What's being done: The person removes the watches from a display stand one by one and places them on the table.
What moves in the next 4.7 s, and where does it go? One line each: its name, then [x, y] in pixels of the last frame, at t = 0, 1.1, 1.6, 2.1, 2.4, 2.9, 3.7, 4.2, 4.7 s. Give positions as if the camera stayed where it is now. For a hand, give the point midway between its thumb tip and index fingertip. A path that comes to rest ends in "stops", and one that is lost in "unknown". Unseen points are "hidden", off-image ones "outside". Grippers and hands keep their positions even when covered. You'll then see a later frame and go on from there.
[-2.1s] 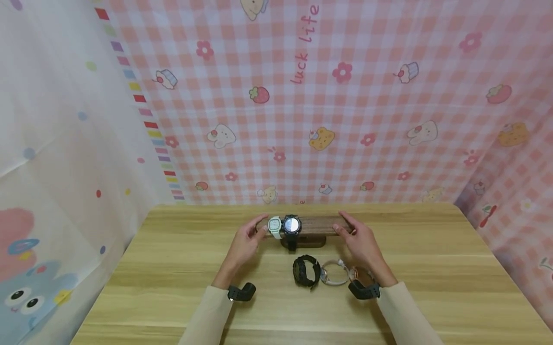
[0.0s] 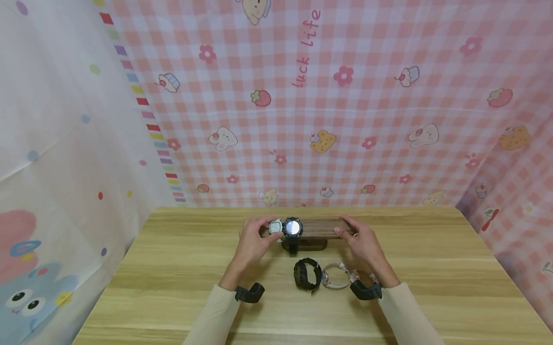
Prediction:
pale mint digital watch: [276, 228] [263, 229] [261, 227] [258, 228] [254, 229] [249, 232] [265, 252] [275, 264] [280, 269]
left hand: [280, 225] [267, 226] [266, 225] [261, 225] [258, 224] [255, 228] [271, 248] [279, 260] [284, 265]

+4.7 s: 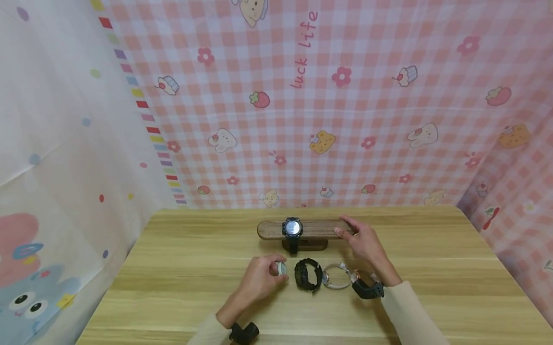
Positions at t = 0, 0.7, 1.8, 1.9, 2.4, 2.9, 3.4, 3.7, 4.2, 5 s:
black round-faced watch: [293, 228] [293, 228] [293, 228] [293, 228] [293, 228] [293, 228] [293, 229] [293, 228] [289, 229] [274, 229]
left hand: [285, 265] [289, 271] [284, 250] [284, 246] [286, 226] [288, 222] [292, 224] [293, 225] [289, 225] [275, 225]

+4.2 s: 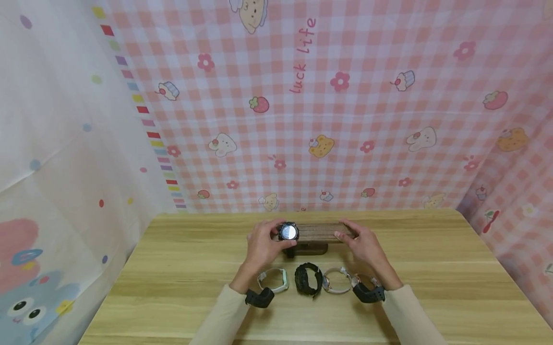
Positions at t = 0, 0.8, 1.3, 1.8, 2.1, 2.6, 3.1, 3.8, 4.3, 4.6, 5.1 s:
black round-faced watch: [289, 233] [274, 233] [267, 234] [262, 234] [259, 234] [256, 235] [246, 239] [237, 252] [239, 263] [240, 267] [244, 273]
left hand: [289, 229] [275, 229] [269, 230] [264, 230] [261, 230] [258, 232] [249, 235] [242, 249] [244, 258] [246, 263] [250, 268]

